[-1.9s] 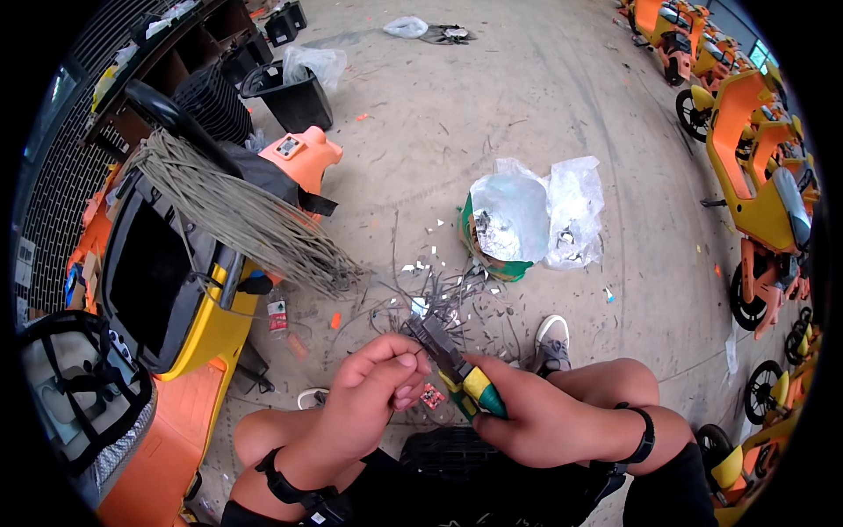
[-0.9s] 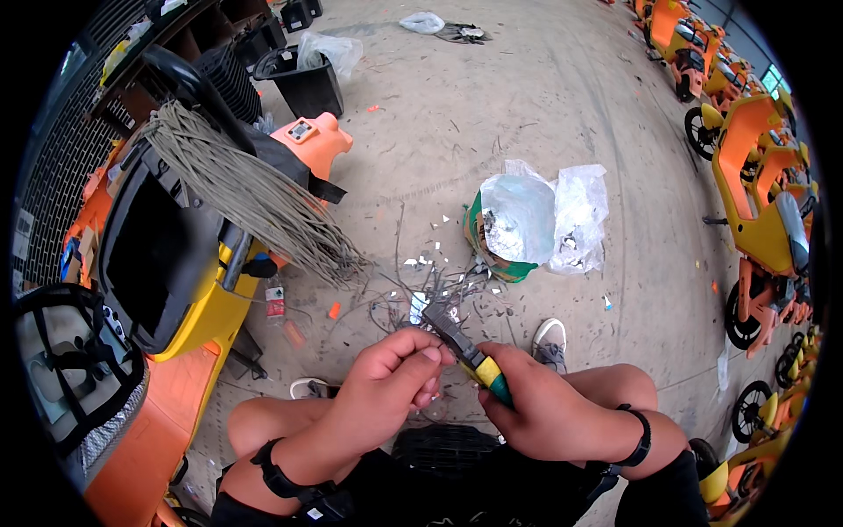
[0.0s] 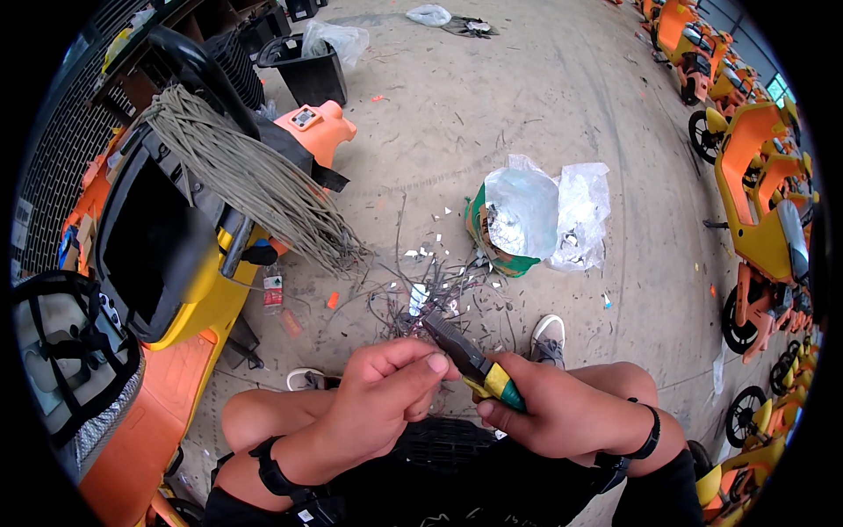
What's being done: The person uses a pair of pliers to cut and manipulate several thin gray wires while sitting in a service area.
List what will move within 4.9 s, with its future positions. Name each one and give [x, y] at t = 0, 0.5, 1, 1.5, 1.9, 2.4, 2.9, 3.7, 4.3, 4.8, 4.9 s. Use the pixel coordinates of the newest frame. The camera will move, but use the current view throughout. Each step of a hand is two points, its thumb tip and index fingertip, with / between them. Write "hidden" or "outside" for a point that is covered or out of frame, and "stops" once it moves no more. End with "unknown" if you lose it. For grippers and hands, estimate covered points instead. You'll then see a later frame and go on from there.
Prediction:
pliers with green and yellow handles: [482, 370] [489, 381] [493, 380] [489, 374] [492, 380] [495, 382] [502, 367] [546, 348] [571, 354] [537, 409] [532, 408]
thin gray wire: [449, 358] [450, 365] [450, 361] [454, 359] [450, 361] [447, 360] [409, 332] [439, 350] [472, 372] [489, 391] [489, 391]
left hand: [438, 360]/[455, 371] [433, 367]/[455, 383] [431, 366]/[454, 379] [438, 363]/[459, 375] [434, 365]/[456, 378] [428, 366]/[453, 378] [382, 337]/[408, 353] [419, 355]/[438, 367] [453, 381]/[467, 392] [475, 396]/[485, 407] [473, 398]/[484, 409]
right hand: [481, 416]/[479, 377] [490, 423]/[476, 410] [493, 427]/[477, 412] [488, 418]/[477, 389] [494, 426]/[477, 410] [495, 428]/[473, 404] [507, 414]/[473, 346] [524, 394]/[518, 363] [520, 368]/[519, 333] [530, 405]/[503, 382] [525, 404]/[504, 382]

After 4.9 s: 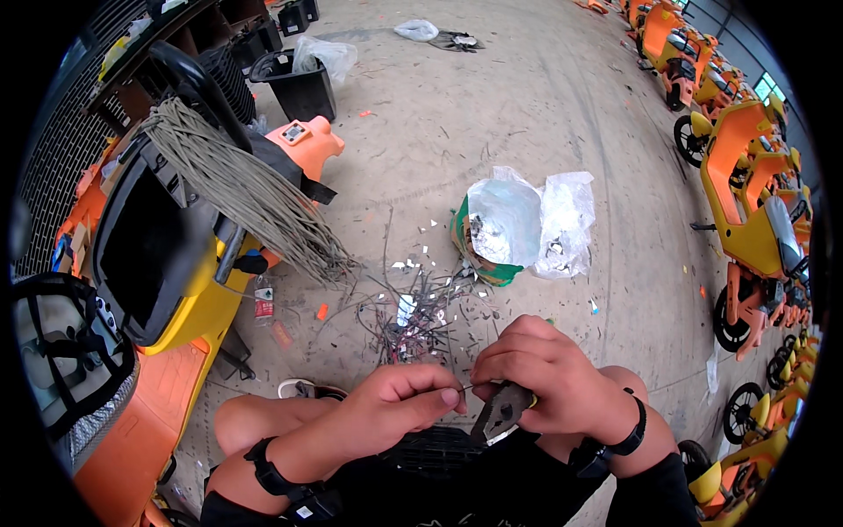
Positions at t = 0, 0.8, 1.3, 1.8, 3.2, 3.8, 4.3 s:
pliers with green and yellow handles: [511, 403] [509, 397] [496, 408] [496, 404] [505, 402] [535, 381] [541, 385]
thin gray wire: [468, 387] [463, 394] [462, 388] [465, 400] [464, 407] [453, 393] [454, 397]
left hand: [452, 395]/[464, 406] [448, 404]/[458, 416] [458, 402]/[461, 409] [459, 404]/[463, 420] [450, 406]/[458, 424] [400, 391]/[411, 408] [387, 399]/[399, 416]
right hand: [505, 401]/[481, 377] [481, 412]/[472, 386] [480, 418]/[471, 394] [479, 424]/[469, 396] [482, 430]/[471, 396] [508, 403]/[500, 388] [516, 405]/[507, 389]

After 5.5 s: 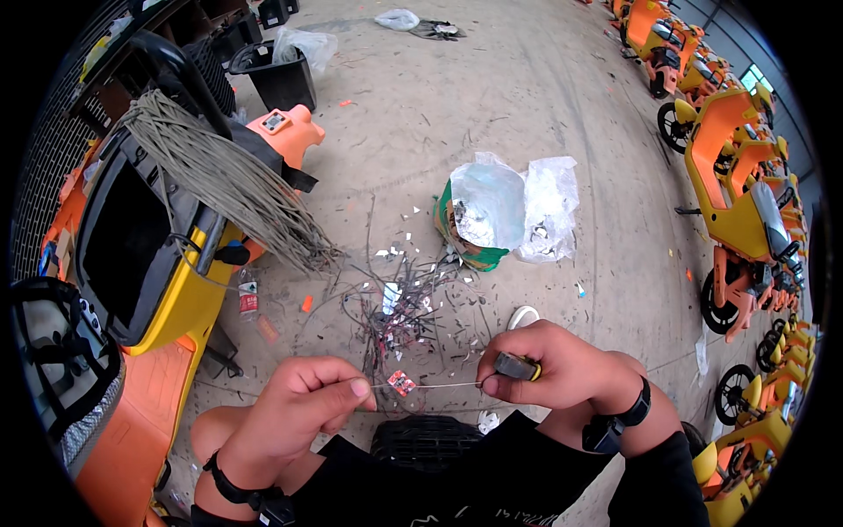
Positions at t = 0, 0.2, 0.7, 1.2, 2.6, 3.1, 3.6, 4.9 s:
pliers with green and yellow handles: [522, 368] [521, 369] [532, 359] [532, 357] [547, 342] [567, 319] [558, 311] [511, 326]
thin gray wire: [429, 386] [426, 386] [423, 382] [419, 381] [392, 363] [223, 308] [273, 315] [347, 304]
left hand: [361, 385]/[372, 400] [355, 382]/[366, 397] [336, 377]/[346, 395] [332, 375]/[343, 395] [254, 346]/[265, 365] [165, 308]/[175, 325] [224, 308]/[234, 324] [310, 315]/[321, 334]
right hand: [496, 393]/[490, 383] [497, 392]/[491, 385] [507, 382]/[496, 376] [503, 378]/[492, 369] [525, 367]/[514, 365] [544, 346]/[534, 345] [528, 332]/[521, 331] [485, 342]/[476, 329]

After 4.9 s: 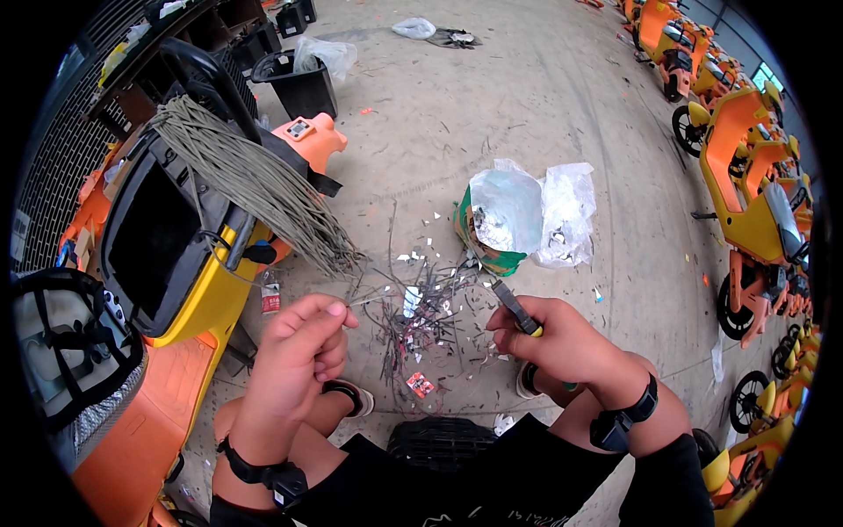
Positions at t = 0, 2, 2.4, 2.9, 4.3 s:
pliers with green and yellow handles: [526, 323] [498, 331] [490, 345] [491, 343] [484, 340]
thin gray wire: [371, 298] [412, 286] [424, 294] [438, 307] [453, 324]
left hand: [336, 307]/[346, 325] [402, 292]/[418, 299] [410, 301]/[428, 308] [430, 317]/[443, 325] unknown
right hand: [500, 338]/[492, 326] [498, 367]/[462, 303] [492, 378]/[456, 339] [491, 377]/[457, 341] [478, 365]/[463, 327]

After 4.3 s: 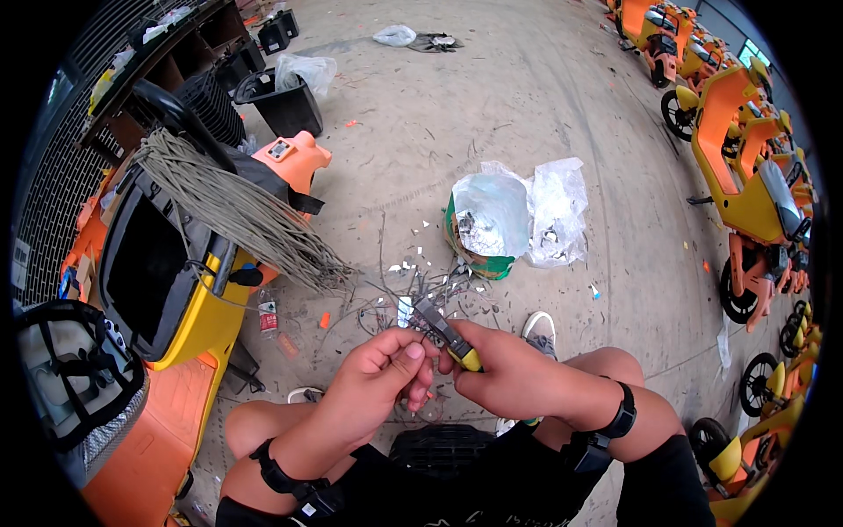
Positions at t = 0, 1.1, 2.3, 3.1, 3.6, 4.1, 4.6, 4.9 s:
pliers with green and yellow handles: [462, 352] [462, 361] [469, 363] [464, 366] [468, 366] [461, 369] [465, 377] [466, 382]
thin gray wire: [429, 337] [432, 351] [441, 353] [440, 358] [441, 357] [439, 363] [430, 363] [429, 365]
right hand: [457, 378]/[441, 339] [444, 376]/[442, 341] [447, 377]/[450, 353] [444, 381]/[442, 347] [449, 374]/[449, 341] [438, 387]/[439, 356] [442, 403]/[437, 393] [443, 407]/[434, 402]

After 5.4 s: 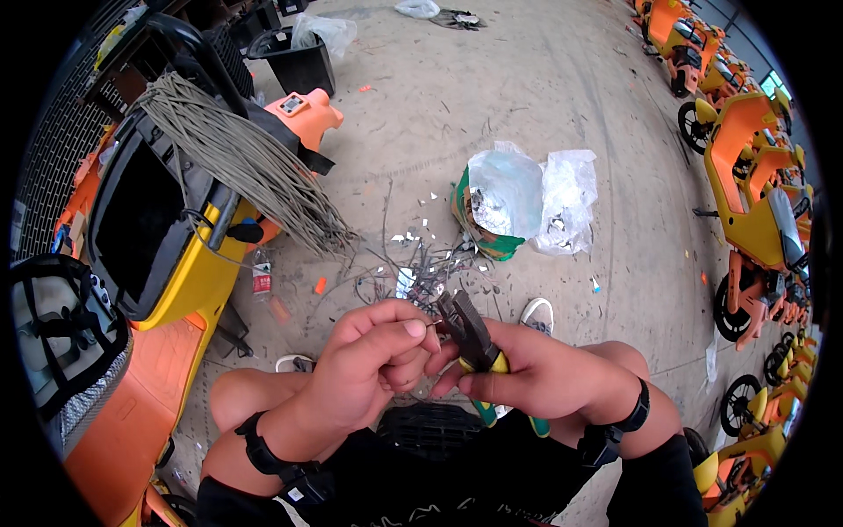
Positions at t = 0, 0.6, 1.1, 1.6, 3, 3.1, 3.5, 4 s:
pliers with green and yellow handles: [485, 360] [532, 350] [532, 349] [507, 358] [522, 353] [524, 350] [536, 345] [541, 347]
thin gray wire: [436, 324] [410, 302] [463, 339] [466, 357] [446, 363] [443, 357] [432, 353] [422, 355]
left hand: [412, 324]/[430, 342] [387, 304]/[406, 322] [444, 341]/[453, 353] [454, 356]/[460, 369] [398, 354]/[406, 371] [384, 350]/[395, 368] [350, 341]/[362, 357] [322, 337]/[333, 354]
right hand: [467, 388]/[430, 348] [477, 379]/[477, 355] [501, 353]/[483, 316] [495, 373]/[480, 342] [510, 373]/[500, 358] [513, 369]/[505, 359] [515, 369]/[515, 356] [518, 369]/[519, 356]

